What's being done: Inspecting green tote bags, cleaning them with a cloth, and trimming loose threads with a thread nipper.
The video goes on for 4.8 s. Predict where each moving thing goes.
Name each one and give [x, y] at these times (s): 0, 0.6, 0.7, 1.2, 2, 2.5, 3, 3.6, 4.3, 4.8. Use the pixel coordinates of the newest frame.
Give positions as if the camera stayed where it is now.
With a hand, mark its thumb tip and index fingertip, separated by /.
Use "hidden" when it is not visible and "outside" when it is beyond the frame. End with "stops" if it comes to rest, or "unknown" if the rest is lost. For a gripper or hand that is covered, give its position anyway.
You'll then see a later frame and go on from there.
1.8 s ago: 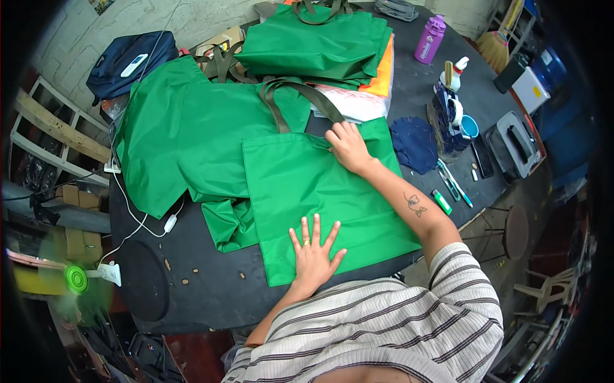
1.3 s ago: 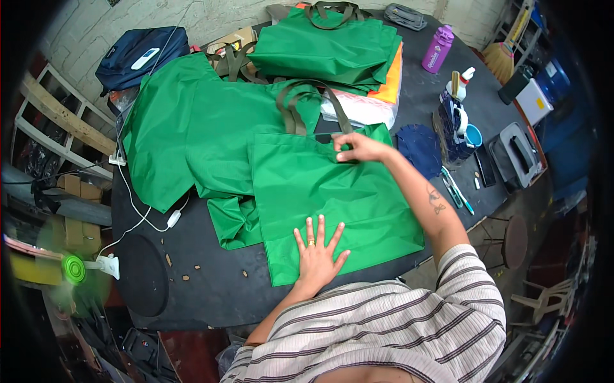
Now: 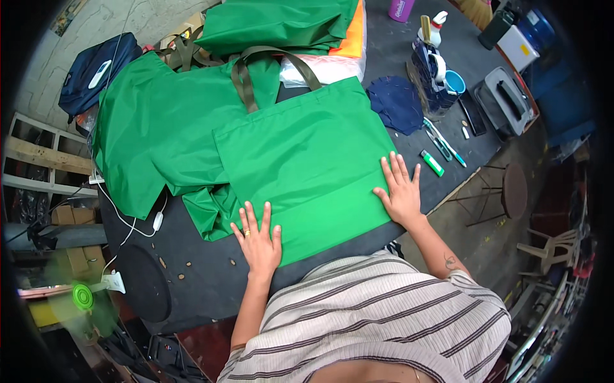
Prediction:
green tote bag with olive handles: [305, 170] [317, 169] [318, 170] [288, 125] [254, 207] [265, 208] [279, 194] stops
left hand: [281, 226]/[268, 204] [269, 236]/[256, 234] [263, 233]/[242, 222] [79, 198]/[116, 200] [165, 273]/[168, 264] [201, 263]/[198, 257] [194, 56]/[189, 47] [203, 32]/[198, 44] [209, 26]/[198, 37] [270, 35]/[264, 25]
right hand: [374, 189]/[384, 160] [405, 181]/[415, 173] [404, 181]/[410, 167] [474, 71]/[456, 67] [341, 43]/[353, 31] [338, 13]/[337, 20] [340, 16]/[341, 27] [340, 20]/[347, 30] [343, 15]/[350, 12] [305, 34]/[313, 20]

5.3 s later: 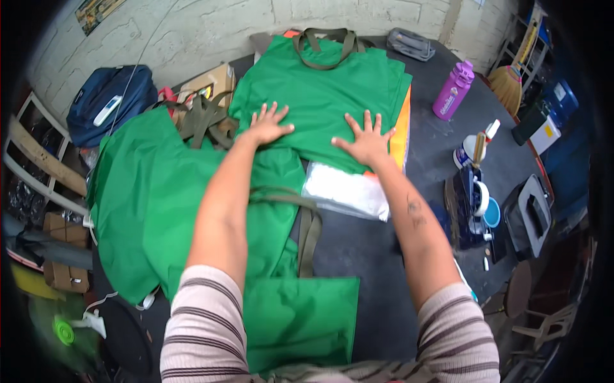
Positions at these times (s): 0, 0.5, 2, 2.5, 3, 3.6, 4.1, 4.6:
green tote bag with olive handles: [291, 324] [291, 324] [296, 345] [297, 296] outside [322, 115] stops
green tote bag with olive handles: [259, 215] [259, 215] [259, 215] [259, 215] [259, 215] [259, 215] [218, 249] [219, 273]
left hand: [293, 129]/[286, 107] [171, 341]/[157, 323] outside/[208, 352] [61, 183]/[101, 179] [194, 10]/outside [166, 275]/[162, 254] [246, 297]/[253, 290] [175, 344]/[172, 332]
right hand: [334, 143]/[350, 115] [365, 312]/[377, 311] [395, 363]/[403, 336] [520, 163]/[489, 160] [437, 9]/outside [414, 220]/[415, 211] [425, 290]/[440, 275] [354, 233]/[356, 225]

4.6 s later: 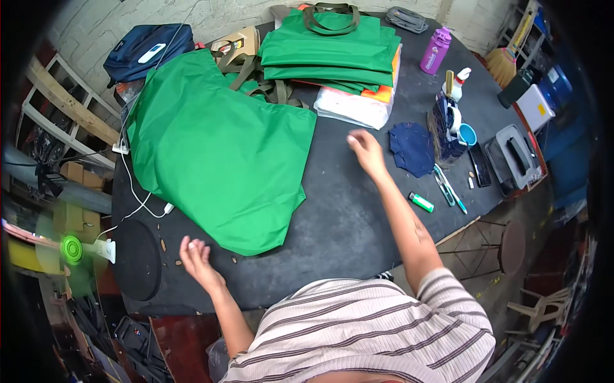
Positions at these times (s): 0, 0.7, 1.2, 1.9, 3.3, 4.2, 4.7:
green tote bag with olive handles: [240, 172] [268, 153] [309, 171] [309, 179] [314, 178] [283, 165] [305, 199]
dark blue cloth: [412, 148] [412, 148] [413, 136] [363, 138] [409, 145] [421, 145] [421, 145]
teal thread nipper: [445, 191] [445, 191] [445, 191] [445, 191] [445, 191] [444, 183] [386, 183]
left hand: [190, 245]/[187, 237] [254, 242]/[230, 223] [281, 216]/[253, 191] [310, 245]/[260, 208] [293, 238]/[261, 212] [225, 213]/[228, 217] [316, 185]/[315, 174]
right hand: [350, 139]/[351, 136] [342, 84]/[361, 66] [425, 124]/[432, 125] [362, 147]/[366, 128] [403, 157]/[400, 144] [445, 179]/[442, 182] [374, 182]/[372, 167]

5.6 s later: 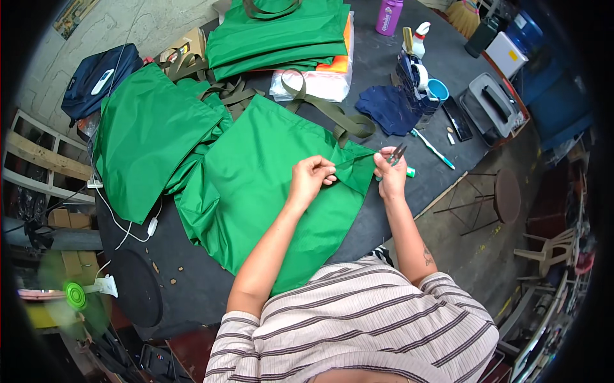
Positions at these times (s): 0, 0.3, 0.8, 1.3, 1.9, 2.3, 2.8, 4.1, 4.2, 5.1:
teal thread nipper: [394, 157] [397, 153] [368, 173] [365, 167] [356, 163] [354, 162] [412, 144] [412, 144] [412, 144] [370, 160]
green lighter: [410, 172] [410, 172] [410, 172] [410, 172] [410, 172] [410, 172] [396, 167] [361, 157] [379, 156] [399, 175]
left hand: [332, 169]/[332, 164] [331, 163]/[334, 159] [359, 174]/[349, 152] [351, 167]/[354, 133] [340, 163]/[340, 126] [338, 162]/[340, 125] [339, 155]/[353, 132] [341, 154]/[344, 128] [343, 154]/[343, 133] [346, 140]/[345, 143]
right hand: [376, 155]/[384, 150] [382, 150]/[392, 141] [365, 174]/[368, 165] [363, 170]/[367, 161] [351, 163]/[356, 158] [351, 163]/[355, 157] [395, 163]/[403, 148] [349, 157]/[357, 154] [364, 152]/[372, 151] [361, 161]/[372, 147]

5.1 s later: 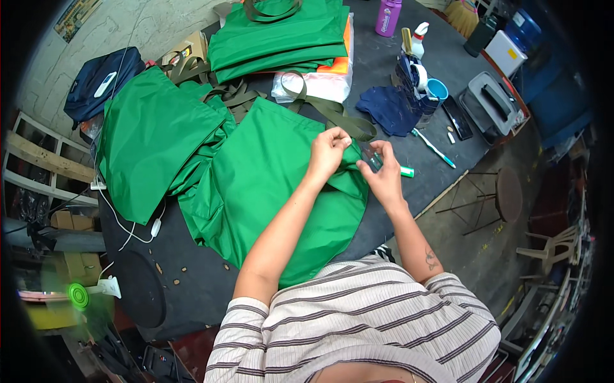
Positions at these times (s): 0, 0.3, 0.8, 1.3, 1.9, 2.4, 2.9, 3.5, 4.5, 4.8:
green tote bag with olive handles: [273, 190] [274, 188] [274, 187] [276, 191] [278, 190] [277, 189] [278, 189] [276, 188] [274, 200] [284, 199]
teal thread nipper: [372, 159] [372, 159] [372, 158] [381, 158] [383, 154] [415, 149] stops
green lighter: [406, 171] [406, 171] [406, 171] [406, 171] [406, 171] [398, 169] [375, 169] [373, 167] [392, 169] [392, 169]
left hand: [348, 140]/[348, 143] [341, 136]/[343, 142] [355, 153]/[352, 146] [352, 147]/[349, 153] [357, 144]/[352, 148] [379, 168]/[366, 150] [360, 168]/[369, 151] [359, 167]/[366, 153] [304, 174]/[283, 161] [244, 145]/[251, 143]
right hand: [363, 161]/[374, 146] [362, 158]/[373, 145] [356, 161]/[368, 149] [367, 159]/[372, 164] [367, 160]/[374, 164] [396, 176]/[402, 156] [366, 171]/[378, 166] [365, 169]/[375, 163] [320, 185]/[317, 156] [342, 146]/[345, 139]

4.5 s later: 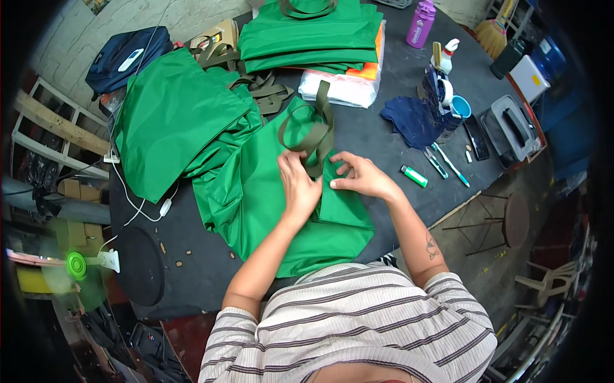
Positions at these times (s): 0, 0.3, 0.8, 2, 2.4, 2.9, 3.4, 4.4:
green tote bag with olive handles: [288, 196] [298, 197] [304, 189] [307, 188] [318, 191] stops
green lighter: [413, 176] [413, 176] [413, 176] [413, 176] [413, 176] [365, 169] [325, 164] [338, 155]
left hand: [321, 174]/[302, 159] [266, 138]/[273, 137] [205, 221]/[217, 202] [251, 214]/[285, 192] [302, 143]/[308, 143] [306, 141]/[312, 140] [302, 136]/[317, 137] [304, 144]/[311, 144]
right hand: [336, 187]/[335, 158] [361, 151]/[364, 144] [392, 126]/[402, 122] [332, 113]/[331, 108] [387, 119]/[387, 112] [433, 157]/[438, 155] [313, 162]/[322, 155] [323, 146]/[326, 159]

